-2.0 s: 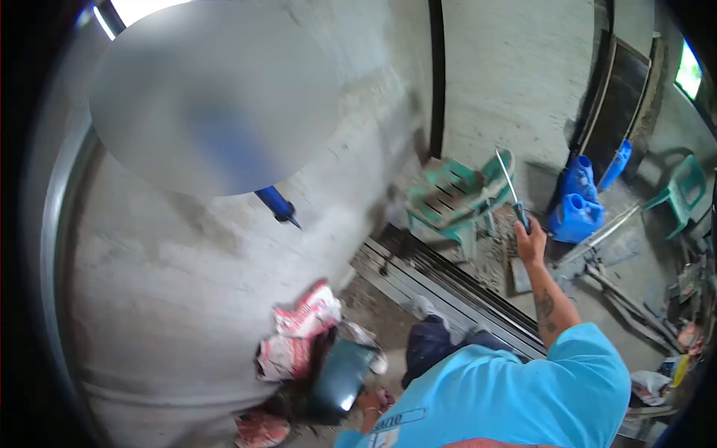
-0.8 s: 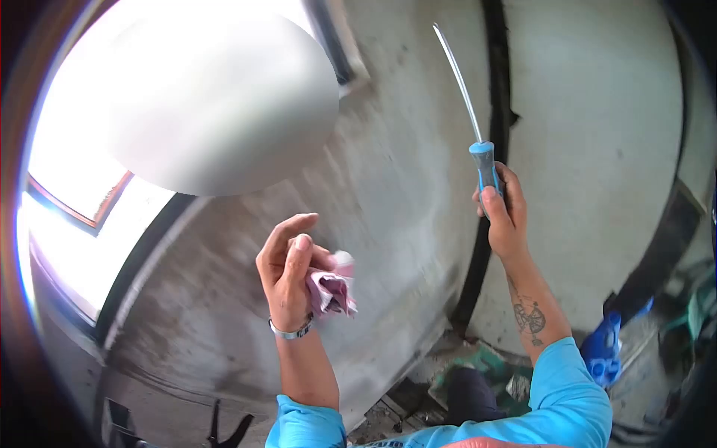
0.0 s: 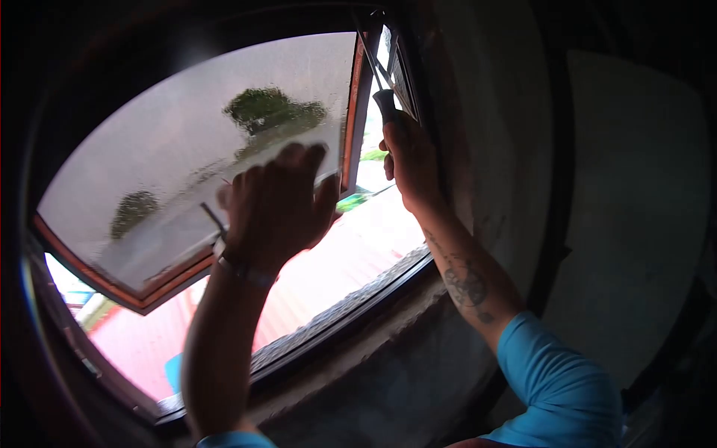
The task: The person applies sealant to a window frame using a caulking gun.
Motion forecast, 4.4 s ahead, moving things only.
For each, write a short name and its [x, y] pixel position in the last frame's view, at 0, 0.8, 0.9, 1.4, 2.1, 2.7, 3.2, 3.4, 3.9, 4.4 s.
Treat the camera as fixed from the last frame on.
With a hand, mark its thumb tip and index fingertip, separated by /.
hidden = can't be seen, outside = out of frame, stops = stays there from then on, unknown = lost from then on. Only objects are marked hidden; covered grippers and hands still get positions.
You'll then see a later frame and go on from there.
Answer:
blue-handled screwdriver: [379, 83] [356, 82] [349, 82] [342, 80] [344, 80] [338, 84] [310, 94] [301, 94] [301, 101] [300, 103]
pink rag: [227, 199] [167, 349] [180, 355] [182, 364] [182, 365] [182, 365] [182, 374] stops
left hand: [332, 184]/[317, 166] [217, 366]/[211, 343] [233, 373]/[225, 351] [239, 378]/[230, 360] [239, 379]/[230, 359] [241, 379]/[231, 360] [239, 384]/[232, 377] [236, 388]/[234, 379] [232, 390]/[228, 389] [230, 387]/[228, 381]
right hand: [388, 129]/[382, 124] [373, 128]/[375, 120] [368, 128]/[370, 120] [359, 128]/[364, 115] [362, 126]/[363, 115] [356, 126]/[357, 121] [323, 120]/[325, 117] [315, 123]/[294, 119] [299, 130]/[313, 116] [329, 116]/[304, 127]

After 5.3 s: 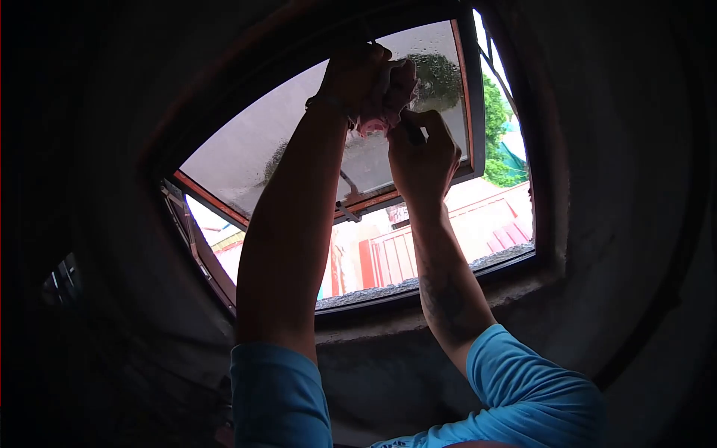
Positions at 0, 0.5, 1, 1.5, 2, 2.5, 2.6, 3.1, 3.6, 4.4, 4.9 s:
blue-handled screwdriver: [406, 121] [400, 120] [402, 114] [397, 117] [398, 110] [459, 107] [450, 83] hidden hidden [394, 217] [394, 221]
pink rag: [388, 96] [386, 88] [384, 88] [375, 85] [381, 80] [420, 146] [445, 143] [508, 147] [510, 153] [498, 167] [497, 168]
left hand: [382, 51]/[390, 58] [384, 50]/[379, 51] [385, 48]/[377, 49] [366, 45]/[365, 45] [369, 42]/[378, 48] [399, 90]/[417, 90] [422, 87]/[441, 93] [482, 114]/[484, 93] [487, 117]/[484, 89] [474, 142]/[476, 138] [474, 144]/[476, 139]
right hand: [400, 124]/[407, 117] [413, 119]/[405, 118] [423, 117]/[418, 111] [409, 120]/[410, 116] [421, 117]/[407, 121] [469, 127]/[516, 100] [436, 74]/[477, 28] [268, 121]/[268, 108] [312, 132]/[315, 119] [390, 221]/[392, 196] [395, 232]/[393, 208]

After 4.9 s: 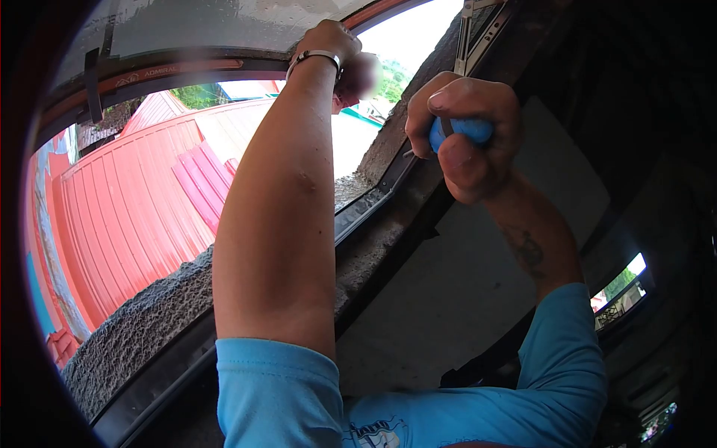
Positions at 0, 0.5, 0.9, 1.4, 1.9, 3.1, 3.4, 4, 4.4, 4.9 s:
blue-handled screwdriver: [450, 132] [349, 165] [344, 235] [405, 174] [341, 195] [354, 188] [351, 179] [351, 188] [343, 181] [346, 187]
pink rag: [354, 81] [344, 54] [274, 42] [318, 335] [305, 314] [328, 295] [305, 277] [208, 191] [329, 265] [222, 207]
left hand: [348, 41]/[342, 36] [340, 20]/[338, 14] outside [362, 227]/[304, 195] [336, 234]/[293, 207] [369, 223]/[324, 213] [339, 216]/[305, 199] [327, 204]/[307, 196] [341, 208]/[312, 206] [340, 211]/[312, 198]
right hand: [446, 157]/[437, 96] [331, 226]/[314, 197] [348, 264]/[326, 241] [307, 219]/[305, 194] [341, 196]/[342, 166] [353, 181]/[355, 157] [353, 188]/[352, 151] [348, 177]/[343, 160] [350, 179]/[345, 152] [348, 184]/[345, 163]

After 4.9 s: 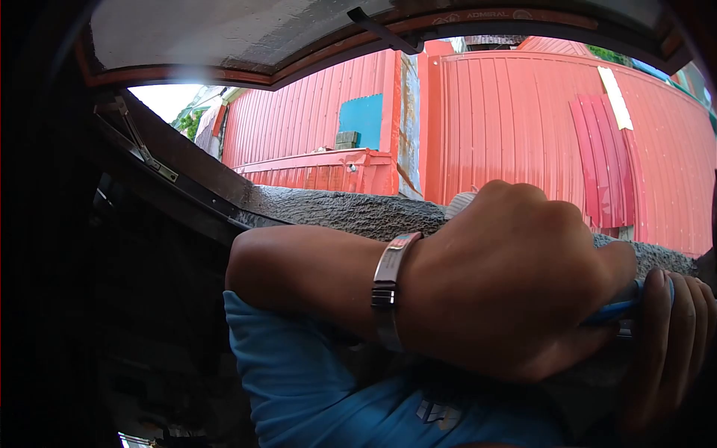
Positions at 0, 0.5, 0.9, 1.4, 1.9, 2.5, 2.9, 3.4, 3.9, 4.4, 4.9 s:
blue-handled screwdriver: [627, 305] [595, 315] [550, 325] [454, 334] [301, 398] [346, 405] [326, 425] [294, 423] [349, 416] outside outside
pink rag: [462, 205] [479, 187] [496, 154] [237, 289] [348, 424] [341, 431] [360, 440] outside [366, 425] outside outside
blue caulking gun: hidden hidden hidden hidden [292, 325] [292, 325] [292, 325] [292, 325] [292, 325] [281, 325] [306, 357]
left hand: [582, 327]/[575, 279] [562, 313]/[570, 279] [565, 321]/[593, 276] [387, 355]/[330, 316] [326, 416]/[316, 412] [360, 421]/[343, 417] [353, 428]/[339, 422] [357, 432]/[349, 428] [352, 412]/[348, 413] outside outside
right hand: [644, 296]/[657, 270] [605, 248]/[612, 224] [611, 245]/[629, 222] unknown

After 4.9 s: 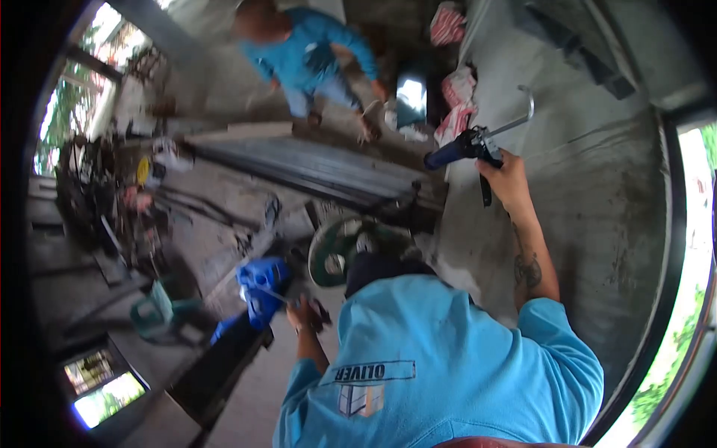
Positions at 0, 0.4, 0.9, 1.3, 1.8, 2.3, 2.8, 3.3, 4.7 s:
blue-handled screwdriver: [280, 299] [298, 306] [281, 292] [305, 245] [328, 225] [270, 177] hidden hidden hidden
pink rag: [319, 314] [331, 316] [306, 286] [329, 240] [345, 215] [282, 170] [247, 173] [249, 189] hidden
blue caulking gun: [468, 146] [423, 167] [359, 166] [356, 149] [367, 119] [288, 117] [212, 122] [174, 112] [167, 147]
left hand: [304, 297]/[298, 300] [314, 299]/[314, 304] [288, 277]/[291, 280] [309, 234]/[308, 239] [328, 215]/[325, 222] [268, 171]/[269, 174] [232, 174]/[238, 176] [242, 193]/[247, 196] [175, 226]/[176, 230]
right hand: [482, 164]/[484, 159] [431, 174]/[438, 169] [360, 160]/[357, 154] [356, 142]/[352, 138] [369, 116]/[367, 112] [288, 106]/[287, 104] [214, 105]/[213, 104] [172, 103]/[171, 102] [159, 150]/[160, 146]

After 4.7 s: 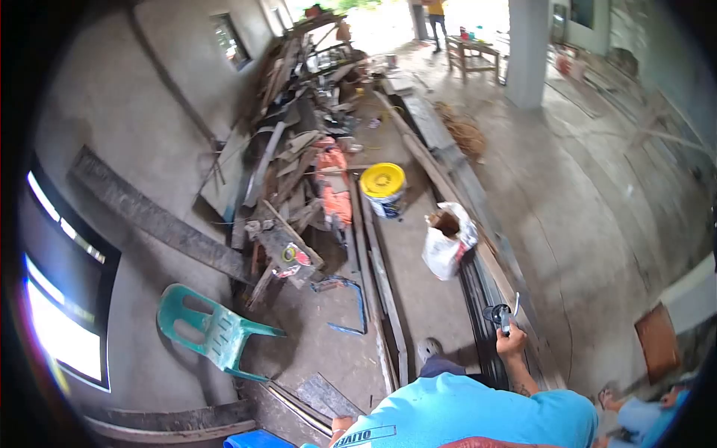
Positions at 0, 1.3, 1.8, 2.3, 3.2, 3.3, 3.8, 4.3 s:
blue-handled screwdriver: hidden hidden hidden [143, 360] [93, 366] [96, 374] [87, 386] hidden
pink rag: hidden [288, 415] [217, 403] [149, 358] [95, 349] [98, 355] [89, 372] [187, 416]
blue caulking gun: [501, 315] [182, 188] [138, 270] [137, 307] [105, 331] [108, 342] [93, 378] [184, 420]
left hand: [355, 419]/[349, 418] [274, 415]/[277, 416] [205, 399]/[209, 400] [141, 354]/[145, 353] [90, 359]/[98, 363] [94, 365]/[101, 372] [85, 377]/[91, 394] [181, 423]/[186, 430]
right hand: [499, 328]/[506, 317] [190, 204]/[199, 196] [141, 266]/[143, 265] [137, 285]/[139, 277] [117, 301]/[119, 305] [120, 299]/[124, 303] [91, 315]/[91, 315] [131, 332]/[129, 332]

